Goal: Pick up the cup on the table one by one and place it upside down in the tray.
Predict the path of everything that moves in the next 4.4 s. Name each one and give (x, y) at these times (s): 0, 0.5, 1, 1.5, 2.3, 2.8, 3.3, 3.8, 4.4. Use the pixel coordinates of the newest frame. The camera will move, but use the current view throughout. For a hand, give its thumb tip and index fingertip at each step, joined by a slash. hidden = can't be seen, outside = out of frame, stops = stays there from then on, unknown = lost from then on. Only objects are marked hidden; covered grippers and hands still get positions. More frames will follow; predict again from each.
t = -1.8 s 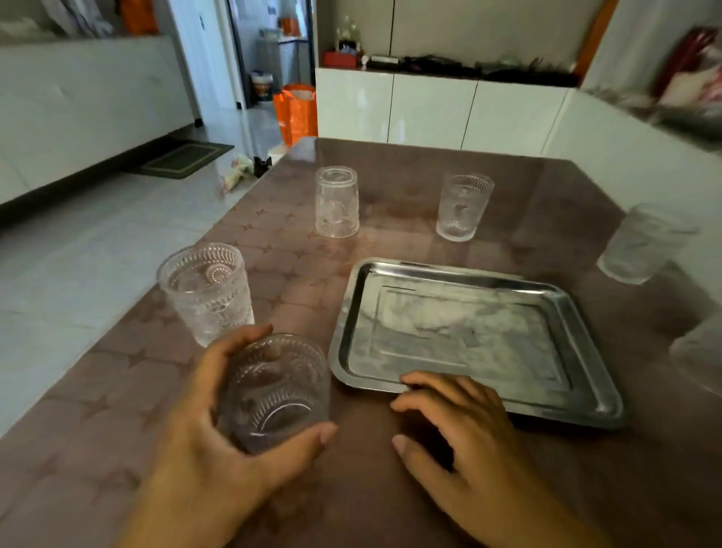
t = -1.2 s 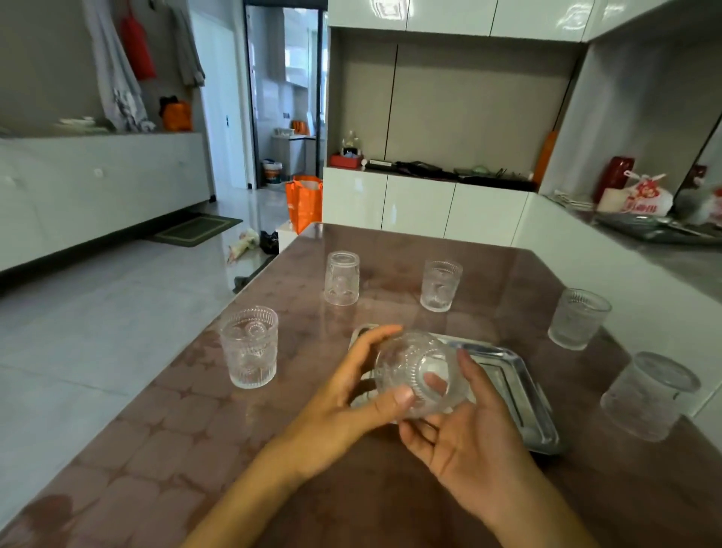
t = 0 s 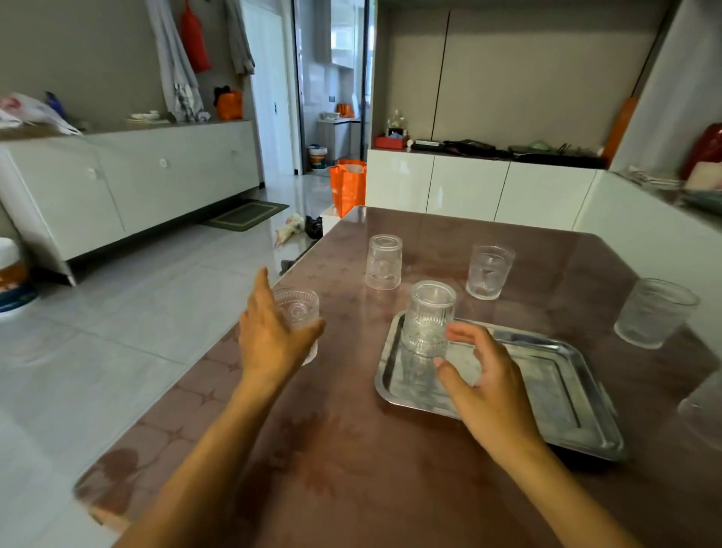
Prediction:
clear ribbed glass cup: (297, 323) (461, 375) (491, 328) (494, 322) stops
clear ribbed glass cup: (705, 409) (705, 409) (705, 409) (705, 409) (655, 368) (542, 337) (554, 330) stops
clear ribbed glass cup: (653, 313) (653, 313) (653, 313) (653, 313) (653, 313) (653, 313) (653, 313) (659, 313) (547, 337)
left hand: (325, 316)/(273, 278) (474, 428)/(489, 340) (420, 378)/(402, 374) (430, 378)/(413, 359) (426, 385)/(425, 393) (420, 386)/(424, 389) (427, 373)/(426, 362) (424, 375)/(424, 361) (482, 396)/(467, 333)
right hand: (434, 361)/(440, 330) (475, 328)/(431, 338) (468, 335)/(501, 299) (591, 349)/(649, 307) (612, 374)/(685, 334) (510, 342)/(555, 306) (624, 304)/(664, 279) (654, 323)/(661, 317) (560, 366)/(564, 376)

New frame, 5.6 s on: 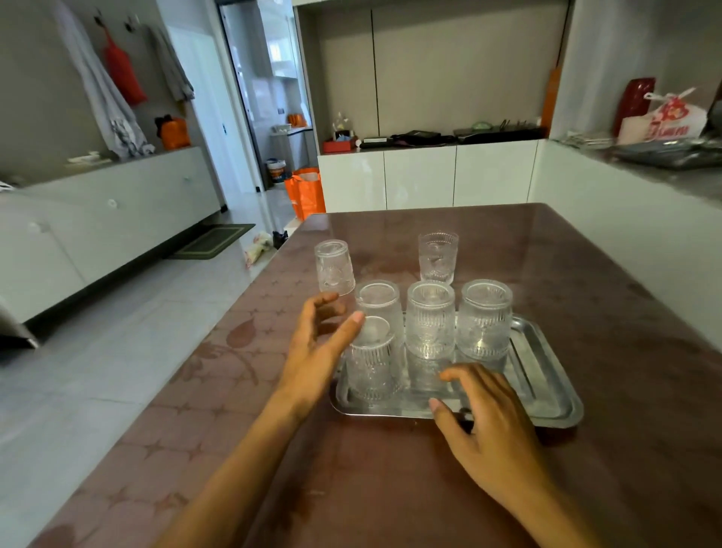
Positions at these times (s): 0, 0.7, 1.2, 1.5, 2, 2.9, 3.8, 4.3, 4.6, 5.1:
clear ribbed glass cup: (334, 267) (333, 267) (322, 224) (421, 294) (444, 334) (433, 358) stops
clear ribbed glass cup: (438, 258) (438, 258) (438, 258) (438, 258) (438, 258) (438, 258) (470, 197) (452, 335) (475, 347) (514, 359)
left hand: (359, 313)/(336, 290) (355, 281)/(330, 269) (357, 253)/(326, 222) (450, 339)/(416, 269) (398, 362)/(385, 323) (321, 338)/(322, 331) (318, 315)/(320, 310) (483, 388)/(429, 276) (526, 402)/(477, 294) (338, 357)/(340, 342)
right hand: (431, 409)/(438, 388) (437, 390)/(444, 376) (453, 374)/(462, 342) (419, 336)/(454, 257) (413, 342)/(435, 291) (455, 249)/(455, 234) (487, 209)/(496, 211) (506, 348)/(477, 357) (477, 401)/(495, 311) (488, 395)/(506, 331)

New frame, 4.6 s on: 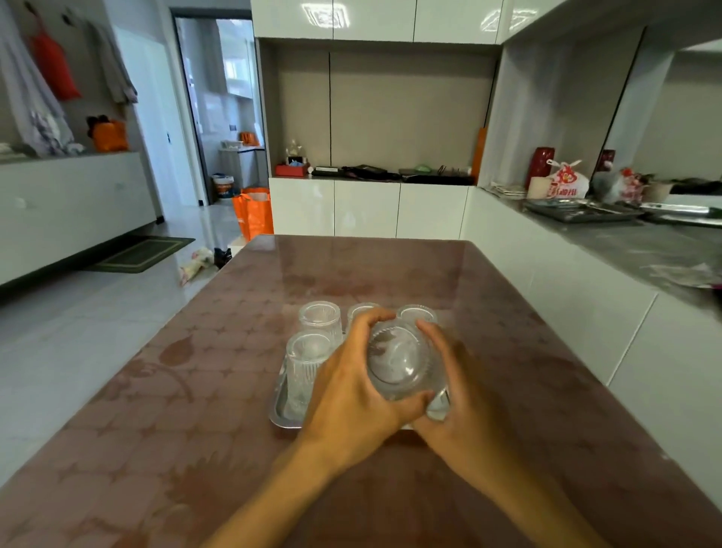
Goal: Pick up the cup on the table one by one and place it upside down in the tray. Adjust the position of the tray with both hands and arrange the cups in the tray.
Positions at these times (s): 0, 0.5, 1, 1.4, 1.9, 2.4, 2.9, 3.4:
clear ribbed glass cup: (399, 358) (435, 372) (421, 373) (423, 376) (423, 375) (423, 376) (422, 374) (421, 383)
left hand: (435, 402)/(401, 314) (281, 370)/(284, 356) (283, 403)/(292, 369) (286, 398)/(289, 350) (291, 404)/(299, 335) (292, 408)/(315, 339) (315, 337)/(321, 313) (311, 336)/(318, 317)
right hand: (400, 406)/(417, 329) (412, 404)/(430, 348) (431, 412)/(429, 347) (442, 403)/(428, 335) (442, 407)/(423, 337) (443, 411)/(421, 340) (417, 342)/(407, 316) (367, 337)/(365, 314)

